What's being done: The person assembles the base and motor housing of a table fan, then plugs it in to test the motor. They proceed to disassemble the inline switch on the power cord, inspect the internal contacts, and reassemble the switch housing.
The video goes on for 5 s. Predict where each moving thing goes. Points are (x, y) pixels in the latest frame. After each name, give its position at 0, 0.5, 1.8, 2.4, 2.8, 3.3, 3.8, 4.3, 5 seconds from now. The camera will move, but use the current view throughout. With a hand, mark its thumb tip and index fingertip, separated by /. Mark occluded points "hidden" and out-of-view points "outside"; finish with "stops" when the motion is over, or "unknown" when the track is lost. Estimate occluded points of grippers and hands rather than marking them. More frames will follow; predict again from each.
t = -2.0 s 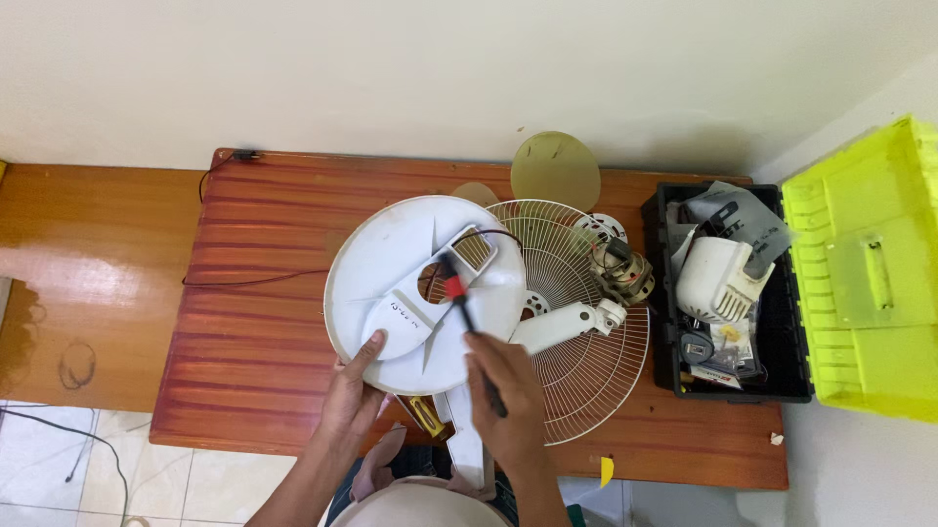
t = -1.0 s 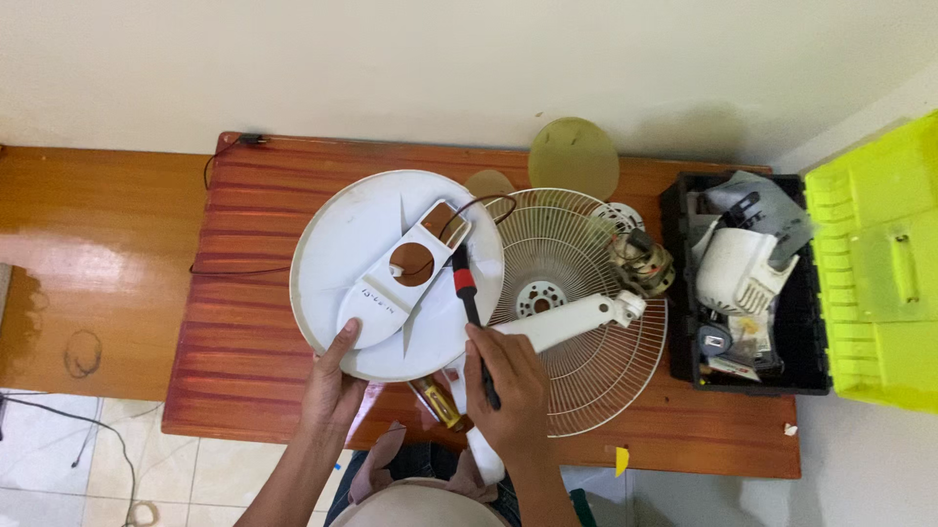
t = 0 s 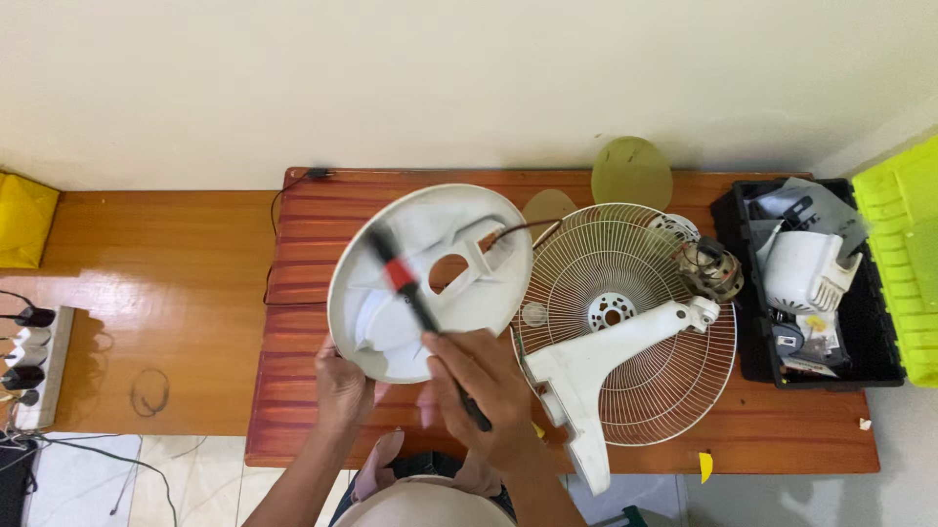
round white fan base: (429, 283) (402, 287) (413, 296) (477, 350) (495, 367) (486, 362) (498, 359) (483, 352) (487, 358)
black and red cleaning brush: (422, 315) (548, 323) (568, 348) (570, 342) (576, 348) (554, 327) (416, 325) (785, 306) (812, 340)
left hand: (332, 350)/(365, 320) (355, 330)/(337, 301) (340, 328)/(379, 322) (412, 373)/(383, 345) (460, 286)/(467, 260) (462, 350)/(474, 346) (418, 337)/(433, 332) (524, 371)/(535, 355) (461, 359)/(460, 340)
right hand: (435, 358)/(430, 334) (560, 338)/(556, 328) (520, 366)/(532, 355) (532, 361)/(546, 364) (536, 370)/(549, 375) (516, 360)/(521, 356) (458, 400)/(452, 345) (728, 354)/(736, 352) (708, 350)/(705, 351)

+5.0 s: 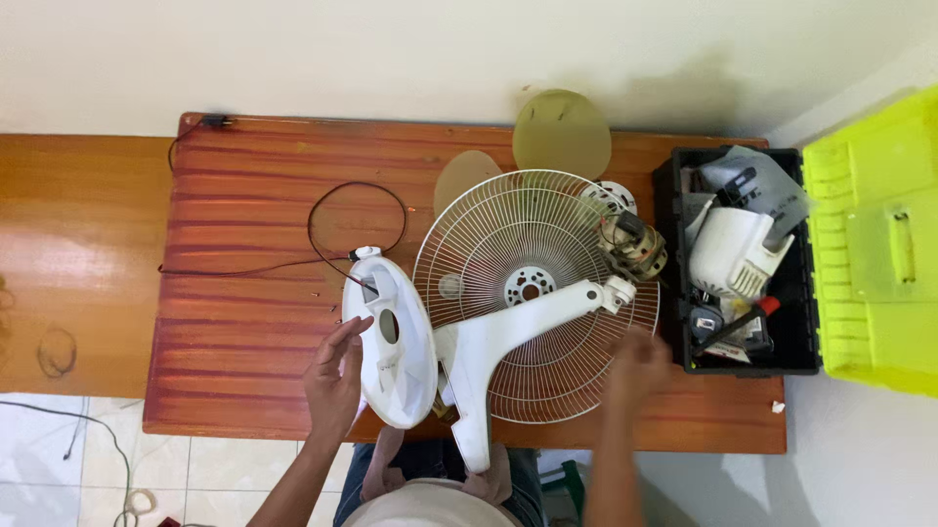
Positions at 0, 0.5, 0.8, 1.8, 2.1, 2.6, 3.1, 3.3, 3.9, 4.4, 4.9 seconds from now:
round white fan base: (388, 341) (394, 338) (364, 354) (283, 342) (283, 343) (209, 376) (209, 375) (197, 367) (262, 332) (232, 362) (220, 349)
white fan stand with motor: (528, 318) (523, 320) (511, 318) (233, 347) (194, 360) (125, 384) (191, 351) (192, 350) (221, 312) (157, 339) (235, 332)
left hand: (358, 342)/(358, 322) (458, 365)/(408, 310) (366, 384)/(350, 351) (260, 413)/(290, 369) (259, 416)/(291, 374) (148, 349)/(249, 266) (73, 235)/(189, 172) (90, 209)/(200, 153) (220, 353)/(247, 297) (156, 206)/(240, 162) (52, 269)/(143, 203)
right hand: (636, 331)/(635, 331) (537, 300)/(538, 295) (533, 294)/(532, 292) (451, 256)/(493, 235) (436, 260)/(477, 238) (423, 269)/(465, 244) (434, 259)/(473, 236) (433, 260)/(476, 241) (454, 246)/(496, 230) (426, 256)/(464, 232) (448, 253)/(492, 239)

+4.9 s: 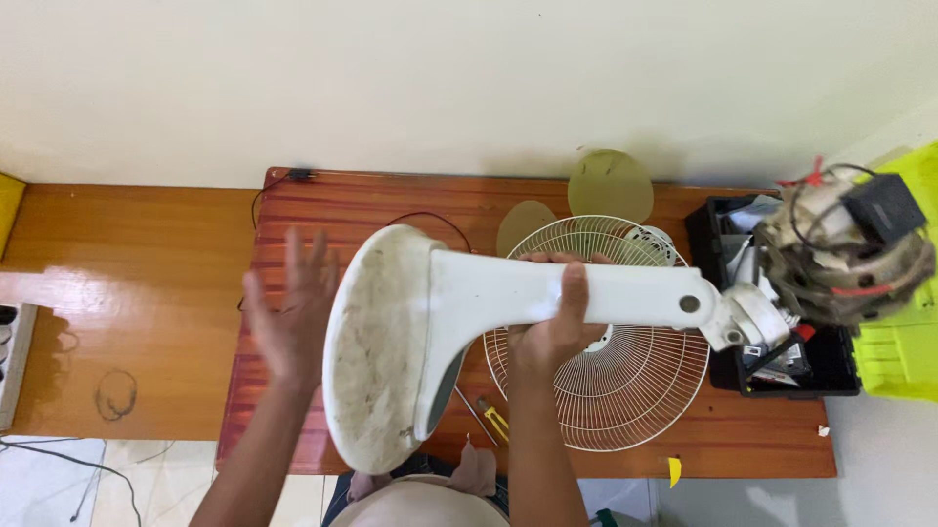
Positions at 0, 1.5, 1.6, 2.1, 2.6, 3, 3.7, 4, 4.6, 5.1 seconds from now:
round white fan base: (380, 348) (297, 289) (287, 295) (269, 316) (245, 394) (297, 386) (390, 366) (370, 354) (250, 410) (253, 359)
white fan stand with motor: (560, 293) (383, 278) (364, 279) (341, 284) (349, 279) (365, 271) (437, 249) (430, 247) (354, 287) (334, 272)
left hand: (247, 277)/(296, 227) (253, 353)/(254, 334) (243, 355)/(245, 338) (214, 381)/(232, 362) (241, 364)/(230, 338) (200, 362)/(233, 345) (270, 351)/(297, 349) (257, 342)/(283, 329) (237, 360)/(257, 352) (200, 370)/(188, 352)
right hand: (574, 268)/(600, 259) (340, 269)/(369, 239) (324, 275)/(351, 246) (310, 287)/(325, 261) (368, 260)/(351, 254) (379, 254)/(346, 256) (440, 252)/(407, 248) (450, 250)/(419, 246) (378, 272)/(377, 259) (315, 278)/(351, 249)

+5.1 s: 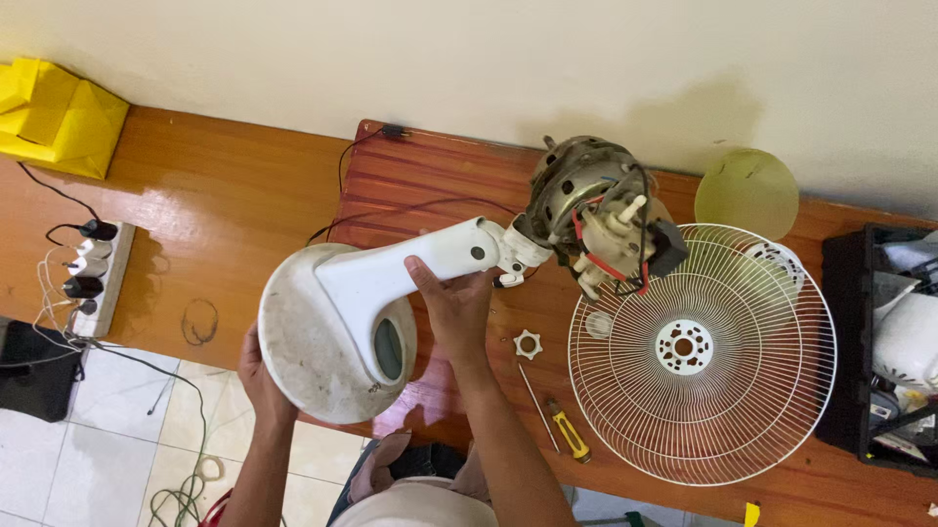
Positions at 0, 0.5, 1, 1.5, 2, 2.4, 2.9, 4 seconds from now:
round white fan base: (336, 334) (394, 330) (413, 321) (441, 327) (408, 323) (384, 316) (429, 330) (465, 338)
white fan stand with motor: (432, 259) (402, 297) (356, 267) (413, 287) (361, 287) (325, 279) (379, 291) (430, 286)
left hand: (279, 332)/(269, 311) (408, 315)/(389, 263) (399, 276)/(382, 262) (444, 291)/(432, 265) (399, 292)/(386, 264) (369, 286)/(347, 260) (418, 299)/(405, 274) (512, 329)/(551, 342)
right hand: (413, 264)/(451, 235) (385, 296)/(411, 262) (479, 342)/(473, 310) (532, 343)/(533, 314) (476, 339)/(482, 307) (447, 358)/(449, 327) (526, 344)/(545, 318) (571, 321)/(575, 299)

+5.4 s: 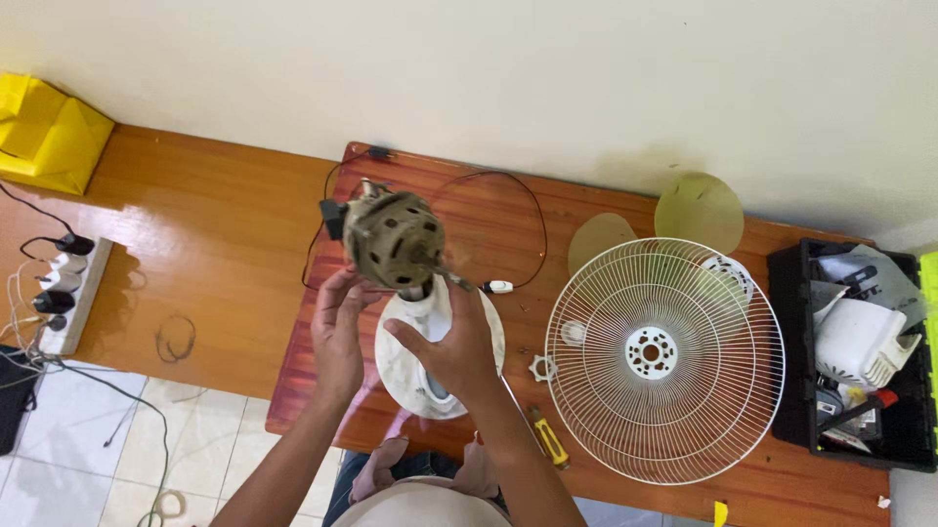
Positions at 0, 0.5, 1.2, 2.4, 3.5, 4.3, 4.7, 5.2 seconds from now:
round white fan base: (440, 348) (453, 347) (455, 344) (447, 338) (447, 338) (459, 342) stops
white fan stand with motor: (424, 307) (445, 299) (446, 302) (436, 295) (434, 296) (461, 309) (472, 325) (479, 299)
power cord with inline switch and black plug: (520, 181) (520, 181) (520, 181) (520, 181) (520, 181) (347, 318) (300, 280) (294, 300)
left hand: (356, 293)/(357, 270) (351, 278)/(348, 248) (369, 269)/(361, 247) (350, 246)/(332, 209) (365, 287)/(362, 263) (356, 321)/(355, 314) (291, 283)/(292, 287) (294, 312)/(293, 306)
right hand: (392, 325)/(421, 278) (415, 298)/(439, 265) (416, 300)/(441, 267) (475, 268)/(488, 260) (492, 275)/(501, 290) (431, 331)/(457, 285) (444, 317)/(465, 295) (451, 285)/(468, 269)

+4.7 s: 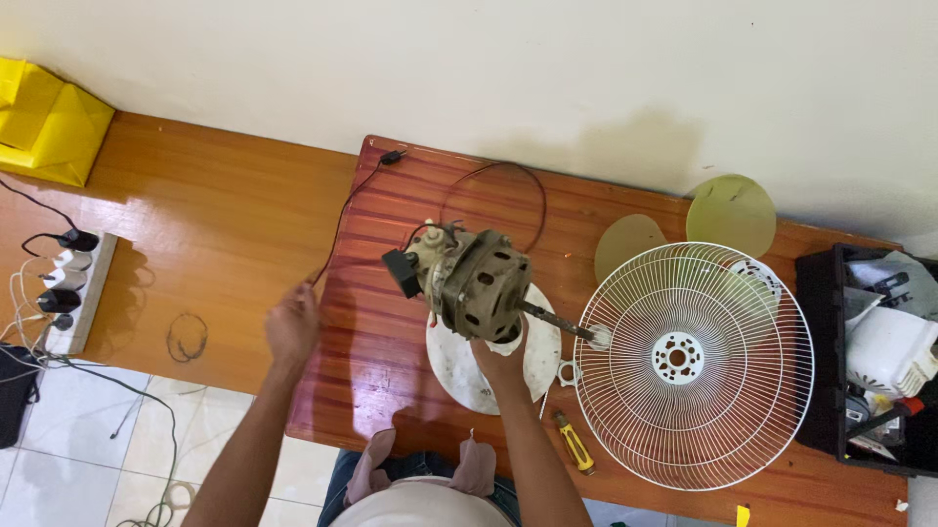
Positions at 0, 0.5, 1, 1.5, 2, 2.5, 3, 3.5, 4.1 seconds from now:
white fan stand with motor: (500, 331) (512, 307) (504, 301) stops
power cord with inline switch and black plug: (315, 281) (308, 304) (393, 370) (432, 377) (356, 421) (380, 448) (376, 414) (388, 397) (334, 423)
grey plug with green cable: (62, 321) (62, 321) (62, 321) (62, 321) (62, 321) (62, 321) (62, 321) outside (81, 366)
left hand: (308, 286)/(307, 289) (313, 316)/(311, 310) (397, 395)/(398, 376) (316, 351)/(339, 343) (186, 369)/(178, 354) (361, 428)/(368, 404) (104, 404)/(84, 401) (77, 368)/(72, 377) (246, 369)/(259, 364)
right hand: (468, 321)/(489, 299) (479, 289)/(496, 273) (429, 348)/(412, 356) (432, 365)/(418, 378) (438, 366)/(445, 351) (393, 351)/(401, 325) (414, 327)/(424, 311) (379, 328)/(386, 320) (229, 365)/(238, 351)

